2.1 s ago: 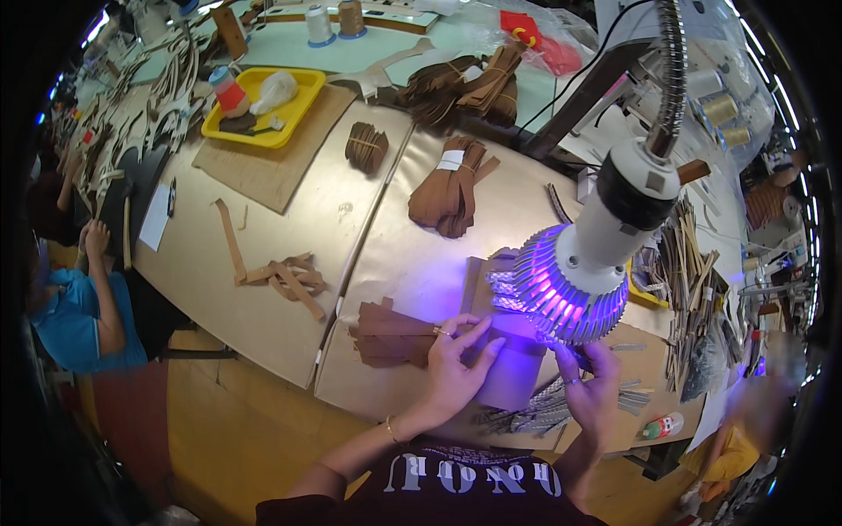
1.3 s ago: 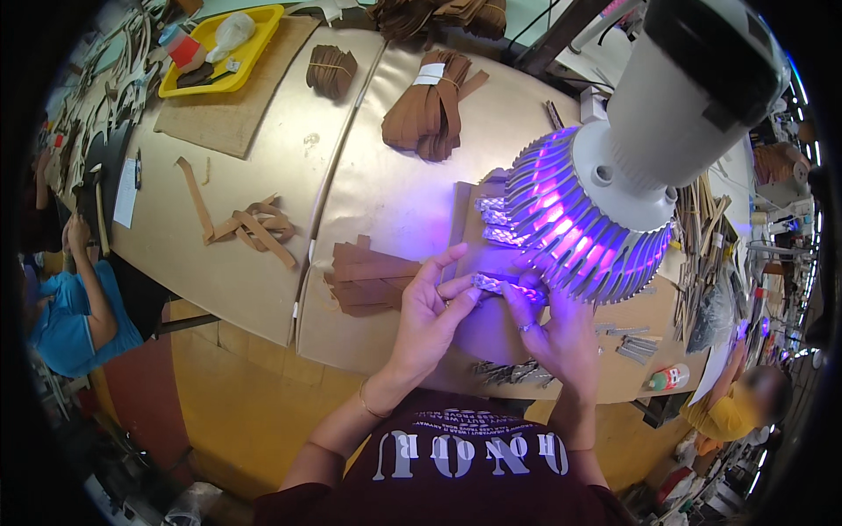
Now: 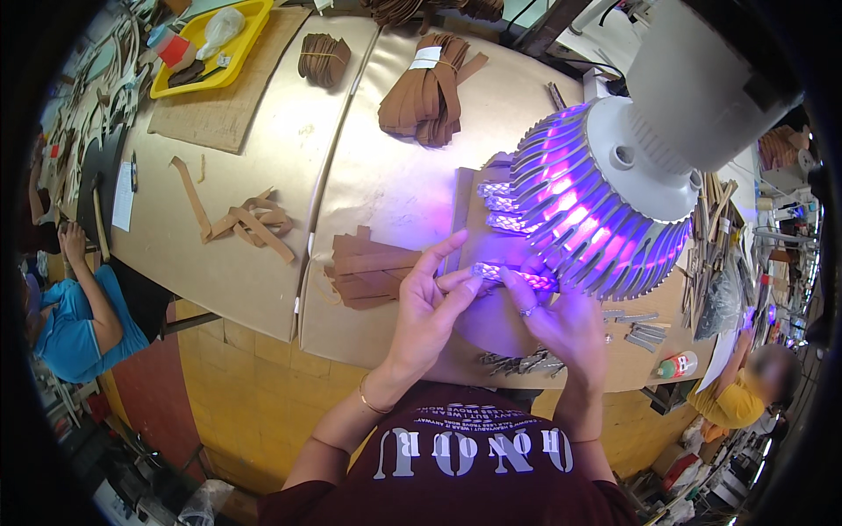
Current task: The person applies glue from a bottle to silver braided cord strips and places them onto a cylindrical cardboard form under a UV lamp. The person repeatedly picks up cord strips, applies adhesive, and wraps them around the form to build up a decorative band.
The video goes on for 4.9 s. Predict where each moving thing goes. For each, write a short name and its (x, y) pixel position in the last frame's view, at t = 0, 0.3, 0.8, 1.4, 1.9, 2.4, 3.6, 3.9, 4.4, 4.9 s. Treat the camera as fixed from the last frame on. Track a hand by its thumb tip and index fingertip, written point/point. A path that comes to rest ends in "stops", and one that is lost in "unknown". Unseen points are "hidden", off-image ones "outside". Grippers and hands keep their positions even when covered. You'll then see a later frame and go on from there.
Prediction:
silver braided cord strip: (510, 275) (510, 274) (520, 275) (531, 276) (535, 277) (526, 276) (517, 276) (513, 279) (496, 288) (519, 273)
left hand: (473, 280)/(461, 232) (473, 274)/(458, 234) (484, 309)/(484, 277) (480, 306)/(503, 281) (475, 309)/(498, 284) (471, 310)/(494, 284) (514, 337)/(516, 284) (514, 341)/(513, 288) (505, 348)/(500, 296) (527, 338)/(513, 279)
right hand: (510, 280)/(528, 260) (504, 281)/(523, 267) (500, 273)/(518, 243) (555, 280)/(582, 290) (555, 277)/(575, 289) (541, 276)/(551, 285) (544, 281)/(545, 291) (542, 283)/(541, 291) (530, 289)/(535, 298) (541, 272)/(539, 273)

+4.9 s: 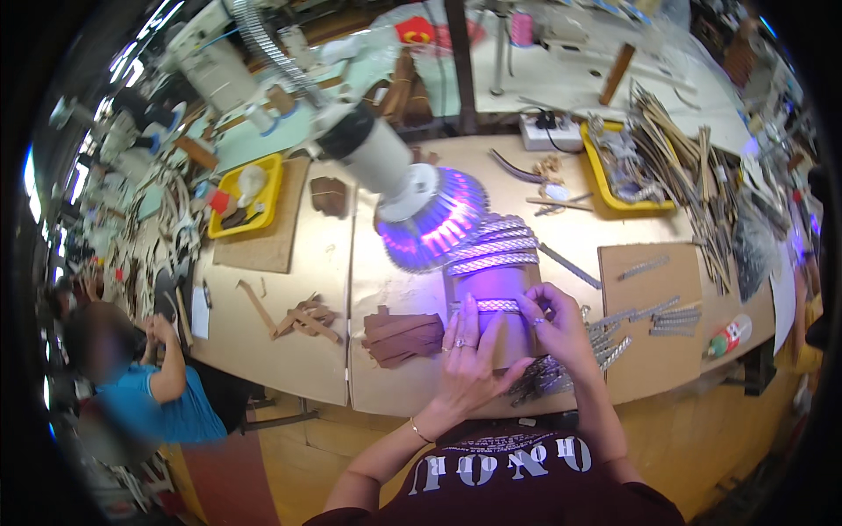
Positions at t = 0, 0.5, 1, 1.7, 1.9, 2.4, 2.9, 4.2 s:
silver braided cord strip: (495, 305) (489, 259) stops
brown backing strip: hidden hidden hidden hidden hidden (391, 344) (495, 313) (497, 306)
left hand: (527, 359)/(495, 312) (508, 344)/(477, 310) (506, 370)/(486, 335) (415, 338)/(408, 325) (418, 328)/(416, 317) (398, 339)/(393, 328) (495, 356)/(476, 321) (500, 362)/(479, 321)
right hand: (520, 300)/(523, 303) (528, 232)/(530, 246) (578, 284)/(583, 286) (533, 353)/(539, 344) (482, 396)/(481, 386) (433, 380)/(440, 340) (530, 297)/(540, 269) (592, 335)/(585, 327)

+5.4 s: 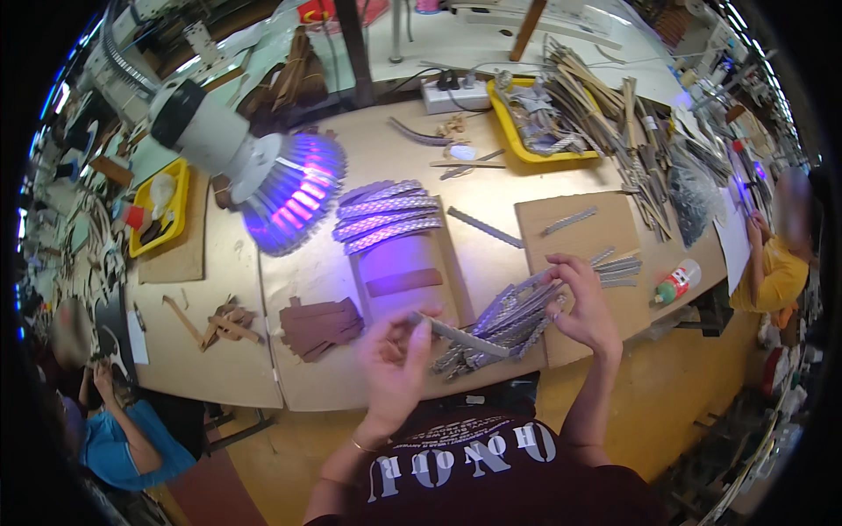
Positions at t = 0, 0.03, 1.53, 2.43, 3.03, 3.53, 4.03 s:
silver braided cord strip: (458, 335) (454, 334) (414, 277) (407, 284) (404, 284) (405, 284) (416, 282)
left hand: (431, 332)/(433, 312) (420, 324)/(421, 304) (388, 294)/(373, 276) (380, 302)/(369, 274) (379, 305)/(367, 276) (380, 301)/(357, 279) (404, 319)/(393, 293)
right hand: (556, 299)/(555, 278) (552, 298)/(551, 275) (426, 276)/(423, 262) (404, 286)/(409, 258) (400, 284)/(406, 258) (401, 281)/(404, 248) (398, 288)/(423, 262)

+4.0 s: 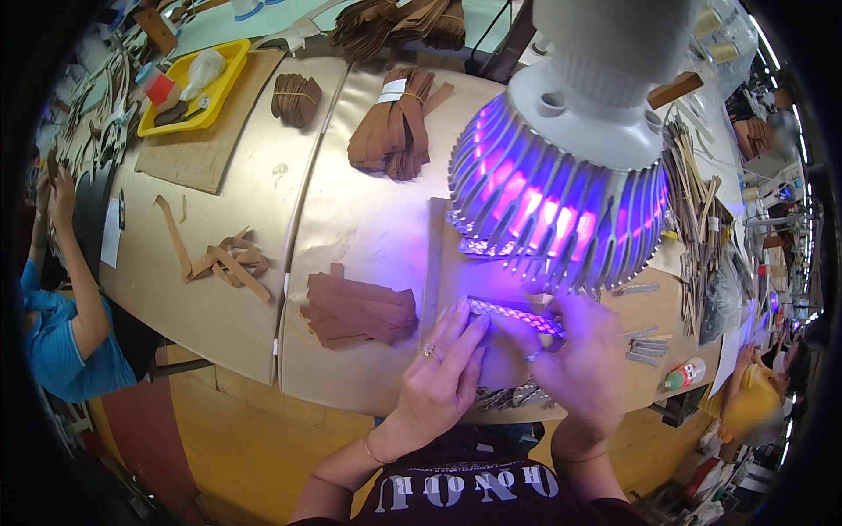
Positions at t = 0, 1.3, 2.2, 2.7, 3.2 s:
silver braided cord strip: (516, 316) (491, 316) (472, 302) (469, 287) (493, 303)
left hand: (476, 346)/(480, 316) (451, 357)/(470, 322) (442, 341)/(448, 316) (474, 356)/(453, 315) (518, 375)/(506, 304)
right hand: (501, 318)/(537, 298) (532, 312)/(553, 329) (512, 296)/(522, 324) (518, 298)/(516, 317) (527, 315)/(523, 328)

